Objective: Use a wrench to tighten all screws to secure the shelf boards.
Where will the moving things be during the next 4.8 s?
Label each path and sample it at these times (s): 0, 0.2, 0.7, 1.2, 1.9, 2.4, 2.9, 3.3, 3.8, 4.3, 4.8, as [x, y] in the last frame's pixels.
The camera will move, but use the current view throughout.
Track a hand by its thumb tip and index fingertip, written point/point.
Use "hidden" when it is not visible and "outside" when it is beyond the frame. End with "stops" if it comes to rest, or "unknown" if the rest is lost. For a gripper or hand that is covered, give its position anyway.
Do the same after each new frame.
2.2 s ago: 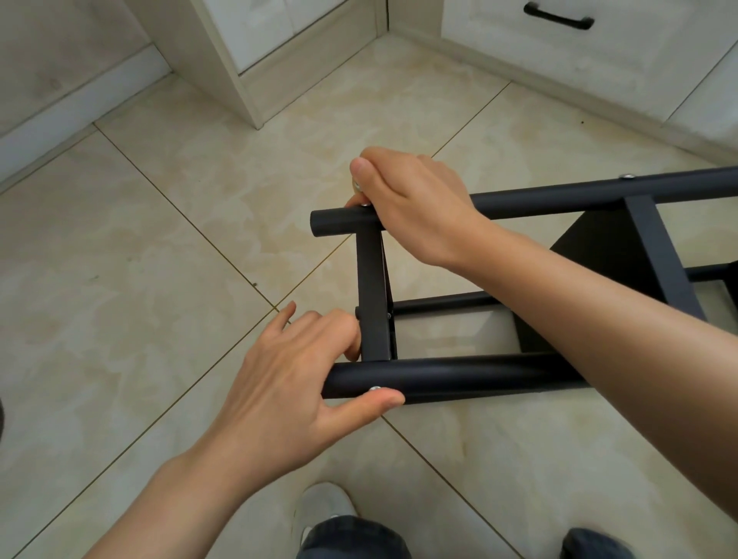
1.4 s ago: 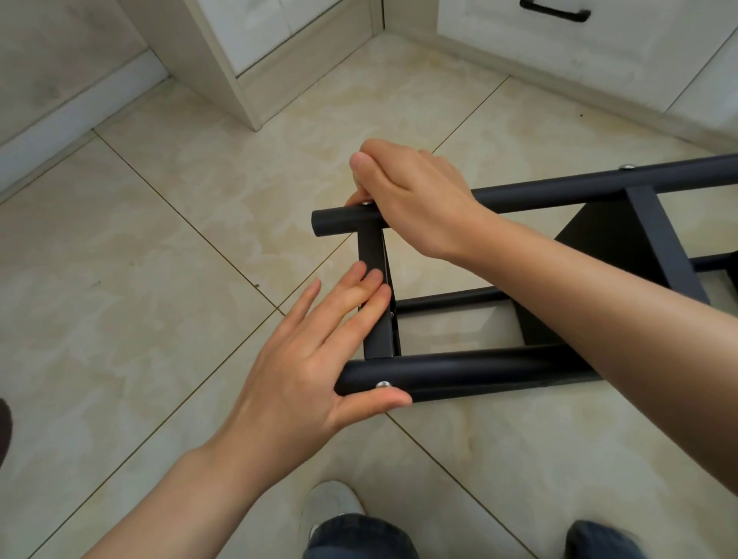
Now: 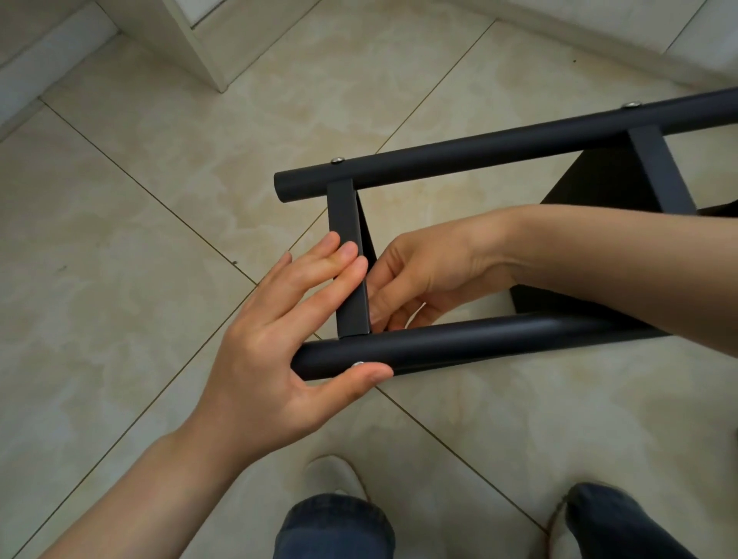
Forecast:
right hand: [359, 320]/[354, 339] [359, 322]/[357, 341] [359, 319]/[358, 334] [359, 323]/[363, 337] [356, 326]/[365, 337] [353, 325]/[358, 339] [363, 324]/[375, 340] [357, 320]/[349, 336] [351, 323]/[359, 340] [367, 327]/[366, 340] [364, 327]/[357, 342]

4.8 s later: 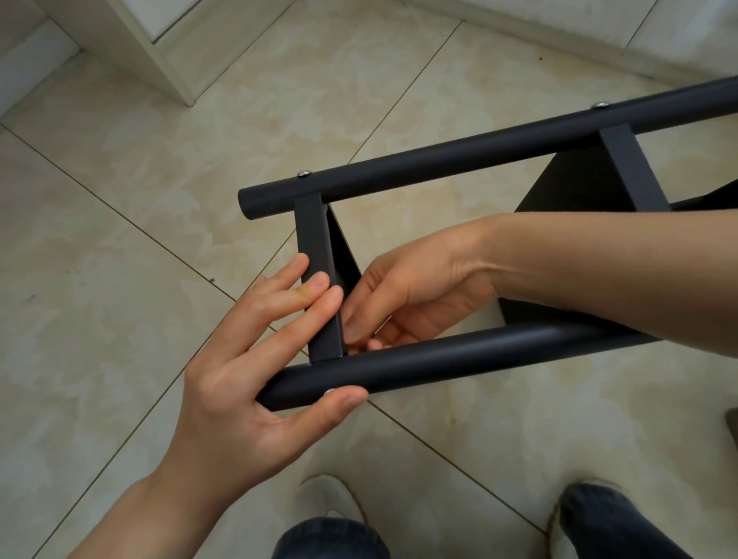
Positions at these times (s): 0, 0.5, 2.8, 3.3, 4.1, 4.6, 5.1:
black three-tier shelf rack: [548, 244] [551, 244] [554, 245] [554, 240] [549, 233] [550, 233] [539, 231]
right hand: [340, 344]/[334, 361] [342, 342]/[338, 357] [336, 346]/[345, 362] [339, 354]/[347, 362] [341, 354]/[352, 356] [335, 347]/[340, 356] [360, 318]/[346, 358]

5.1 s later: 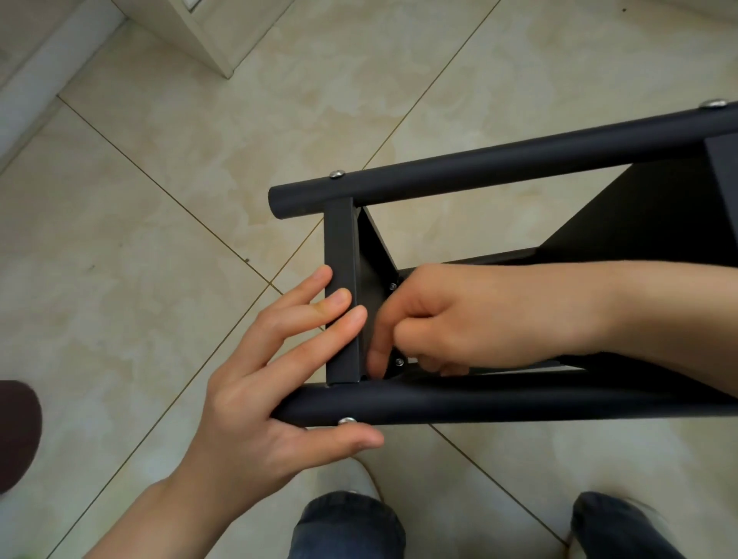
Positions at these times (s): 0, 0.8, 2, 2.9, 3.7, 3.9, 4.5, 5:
left hand: [385, 411]/[347, 308] [386, 399]/[378, 284] [390, 391]/[372, 307] stops
right hand: [382, 334]/[364, 378] [407, 347]/[374, 394] [391, 324]/[380, 335] [378, 333]/[372, 347] [357, 358]/[351, 364] [359, 360]/[356, 366] [364, 362]/[361, 366] [364, 364]/[369, 370]

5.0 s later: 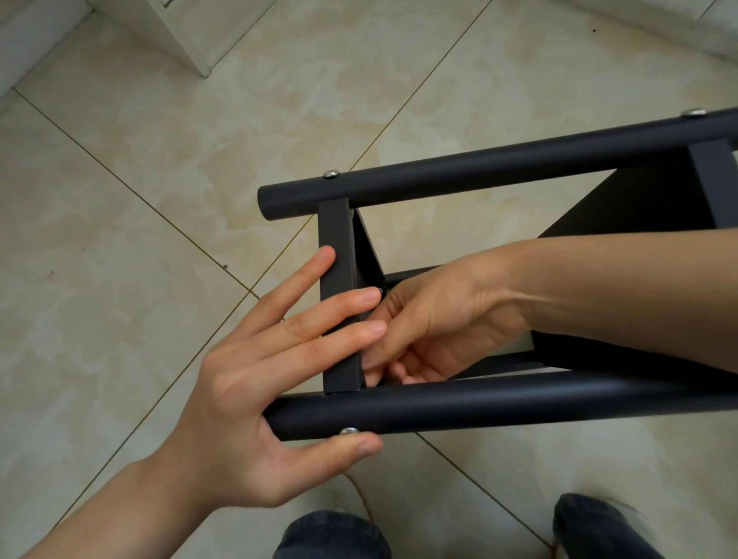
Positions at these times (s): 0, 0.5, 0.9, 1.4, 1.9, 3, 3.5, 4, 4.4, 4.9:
black three-tier shelf rack: [588, 265] [586, 267] [584, 266] [580, 266] [578, 267] [583, 265] [615, 256] [703, 288] [677, 280] [707, 272]
left hand: [390, 407]/[370, 318] [390, 407]/[370, 318] [389, 407]/[369, 319] [394, 409]/[373, 318] [391, 408]/[374, 317] [393, 410]/[378, 320] [381, 417]/[356, 310] [380, 455]/[272, 315] [402, 372]/[379, 348] [384, 336]/[382, 348]
right hand: [360, 378]/[366, 384] [347, 371]/[355, 382] [350, 374]/[367, 389] [353, 372]/[366, 386] [350, 373]/[358, 383] [353, 374]/[371, 387] [378, 370]/[356, 394] [439, 425]/[422, 393] [447, 411]/[425, 377] [449, 371]/[432, 353]

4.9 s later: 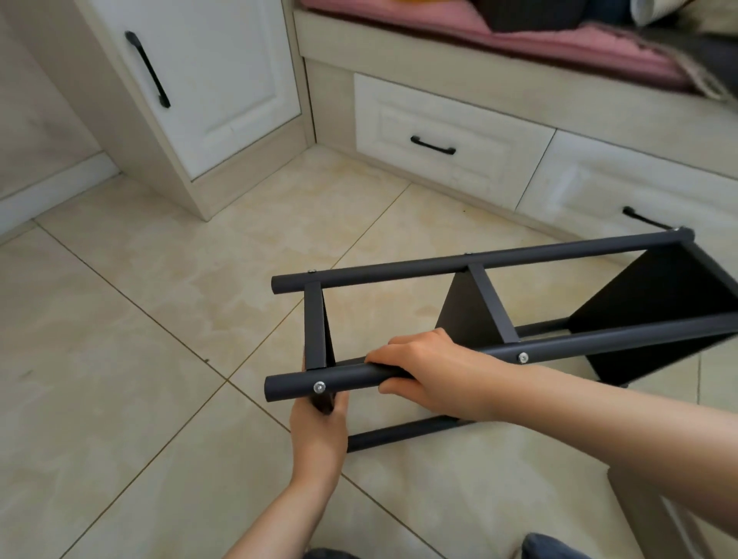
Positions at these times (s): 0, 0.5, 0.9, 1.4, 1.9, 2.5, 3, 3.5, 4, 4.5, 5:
black three-tier shelf rack: [484, 328] [460, 318] [431, 262] [650, 300] outside outside [586, 387] [722, 406] outside outside outside
left hand: [341, 384]/[340, 389] [300, 270]/[287, 248] [307, 35]/outside outside outside outside unknown
right hand: [376, 380]/[368, 377] [367, 279]/[346, 254] [438, 90]/[416, 24] outside outside outside outside outside outside outside outside

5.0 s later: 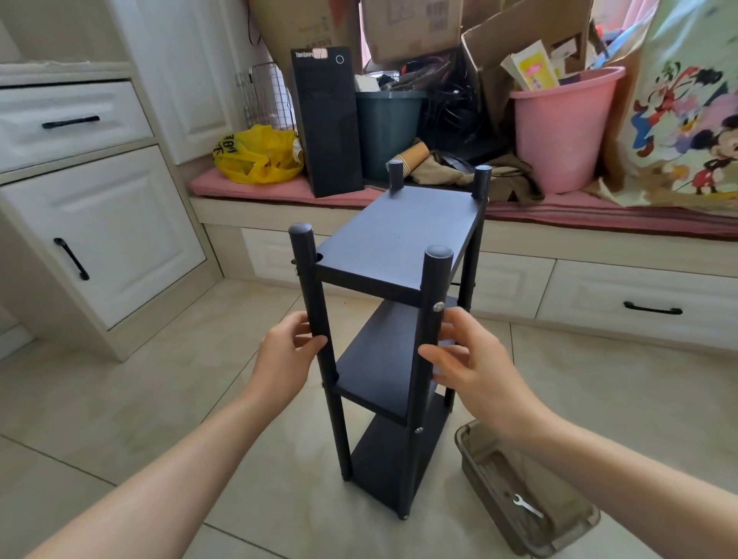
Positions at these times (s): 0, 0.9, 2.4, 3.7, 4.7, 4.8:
black three-tier shelf rack: [383, 352] [352, 368] [386, 359] [405, 367] [413, 360] [412, 360]
small silver wrench: [527, 506] [527, 506] [527, 506] outside hidden hidden
translucent brown plastic bin: [526, 486] [526, 486] [526, 486] [495, 538] [498, 547] [499, 547]
left hand: [320, 335]/[325, 320] [291, 290]/[294, 274] [406, 313]/[407, 300] [420, 323]/[415, 310] [423, 324]/[422, 317] [421, 324]/[419, 318]
right hand: [421, 346]/[418, 326] [419, 270]/[414, 252] [466, 332]/[465, 341] [492, 552]/[494, 553] [499, 552]/[491, 550] [499, 554]/[490, 552]

